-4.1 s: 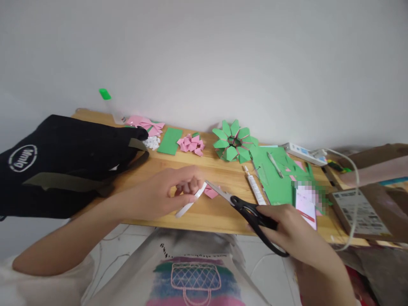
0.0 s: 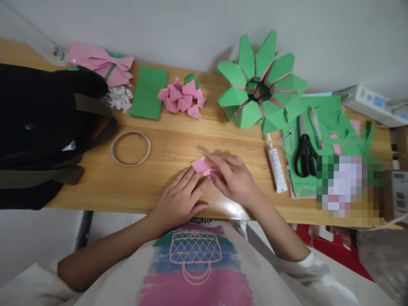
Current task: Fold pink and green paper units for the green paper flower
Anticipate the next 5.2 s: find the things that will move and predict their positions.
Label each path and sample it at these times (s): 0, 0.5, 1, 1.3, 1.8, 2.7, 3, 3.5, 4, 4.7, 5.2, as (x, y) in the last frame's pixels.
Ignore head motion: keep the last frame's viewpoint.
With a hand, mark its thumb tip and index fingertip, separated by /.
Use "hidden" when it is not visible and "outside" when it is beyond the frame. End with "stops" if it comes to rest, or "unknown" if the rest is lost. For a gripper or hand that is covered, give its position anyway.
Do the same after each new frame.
small white tape strip: (203, 150) (213, 149) (219, 161) (217, 162) (210, 172) hidden hidden hidden hidden hidden hidden
left hand: (209, 203)/(209, 178) (209, 203)/(207, 179) (210, 200)/(205, 173) (210, 197)/(206, 174) (210, 196)/(207, 173) (209, 197)/(205, 174) (210, 197)/(206, 175) (208, 196)/(205, 174) (208, 197)/(205, 174) (208, 197)/(206, 174) (202, 192)/(205, 175)
right hand: (213, 173)/(204, 153) (216, 171)/(212, 152) (224, 177)/(221, 160) (223, 178)/(219, 167) (216, 171)/(213, 175) (211, 169)/(210, 173) (212, 170)/(210, 176) (212, 168)/(213, 173) (214, 168)/(214, 172) (222, 177)/(211, 173) (219, 172)/(212, 172)

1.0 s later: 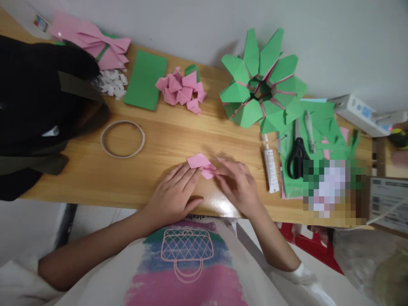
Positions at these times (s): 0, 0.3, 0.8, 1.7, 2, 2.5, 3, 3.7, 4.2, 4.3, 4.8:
small white tape strip: (216, 158) (214, 159) (206, 169) hidden hidden hidden hidden hidden hidden hidden hidden
left hand: (204, 197)/(200, 170) (205, 194)/(202, 171) (204, 193)/(203, 170) (203, 194)/(200, 171) (204, 194)/(201, 172) (203, 193)/(200, 171) (202, 194)/(201, 171) (202, 194)/(201, 171) (196, 189)/(200, 172) (198, 190)/(202, 173) (200, 192)/(205, 172)
right hand: (220, 175)/(219, 157) (219, 175)/(216, 164) (212, 168)/(208, 172) (207, 166)/(205, 170) (207, 167)/(205, 173) (207, 165)/(208, 170) (209, 165)/(209, 170) (218, 174)/(206, 170) (215, 170)/(208, 169) stops

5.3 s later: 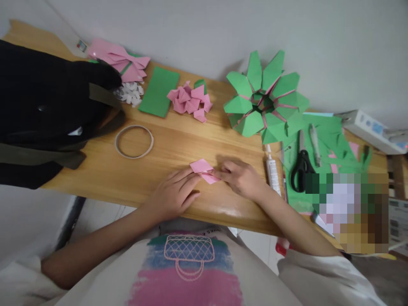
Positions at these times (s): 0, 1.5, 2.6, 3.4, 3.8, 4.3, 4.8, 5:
folded pink paper unit: (205, 171) outside outside outside outside outside stops
left hand: (198, 191)/(203, 177) (182, 287)/(189, 301) outside/(193, 299) outside/(187, 298) (197, 299)/(189, 275) unknown
right hand: (221, 174)/(211, 174) outside outside outside outside (198, 305)/outside (202, 304)/outside (202, 305)/outside

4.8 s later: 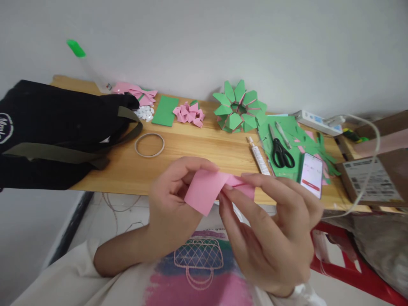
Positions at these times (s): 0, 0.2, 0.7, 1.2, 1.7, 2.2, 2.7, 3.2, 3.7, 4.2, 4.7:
folded pink paper unit: (217, 188) (218, 188) (218, 190) (214, 170) (215, 124) (221, 78) (198, 96) (172, 144) (144, 143) (163, 99) (217, 103)
left hand: (223, 179)/(218, 172) (222, 178)/(218, 173) (216, 182)/(219, 174) (218, 164)/(218, 157) (216, 120)/(216, 110) (222, 80)/(228, 53) (199, 98)/(198, 92) (176, 143)/(172, 138) (143, 139)/(144, 140) (163, 96)/(165, 87) (213, 76)/(222, 85)
right hand: (226, 194)/(228, 189) (226, 196)/(226, 192) (225, 196)/(227, 189) (225, 176)/(223, 167) (224, 136)/(222, 127) (236, 81)/(233, 75) (211, 105)/(206, 107) (173, 106)/(173, 104) (135, 99)/(139, 96) (176, 97)/(169, 77) (238, 112)/(234, 98)

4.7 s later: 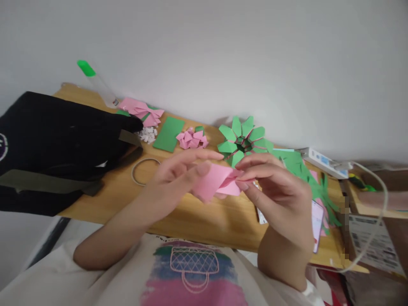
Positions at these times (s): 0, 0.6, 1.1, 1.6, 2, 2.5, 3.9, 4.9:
folded pink paper unit: (219, 181) (224, 176) (224, 170) (230, 169) (229, 168) (228, 171) (224, 170) (226, 167)
left hand: (218, 164)/(227, 162) (221, 167)/(228, 166) (221, 177)/(227, 153) (215, 170)/(234, 169) (215, 166)/(226, 165) (221, 176)/(227, 177) (217, 172)/(222, 176) (219, 169)/(223, 174)
right hand: (241, 183)/(238, 182) (231, 179)/(236, 162) (236, 170)/(240, 161) (237, 172)/(242, 162) (236, 173)/(243, 170) (231, 182)/(239, 181) (229, 179)/(240, 182) (233, 167)/(235, 169)

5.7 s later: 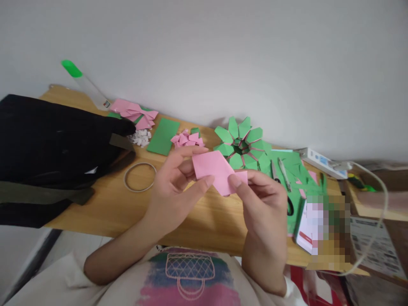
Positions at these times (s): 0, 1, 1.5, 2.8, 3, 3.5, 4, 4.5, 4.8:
folded pink paper unit: (219, 173) (218, 180) (218, 178) (219, 191) (219, 190) (220, 193) (219, 191) (217, 187) (215, 188)
left hand: (217, 180)/(213, 155) (217, 179)/(215, 157) (215, 168)/(213, 172) (218, 187)/(218, 182) (219, 188)/(218, 184) (219, 192)/(222, 184) (217, 191)/(219, 185) (219, 186)/(219, 177) (216, 185)/(219, 182)
right hand: (231, 178)/(230, 181) (221, 179)/(222, 184) (225, 178)/(222, 180) (233, 182)/(226, 180) (234, 177)/(228, 182) (227, 179)/(227, 191) (223, 188)/(225, 196) (217, 192)/(223, 197) (213, 199)/(222, 197)

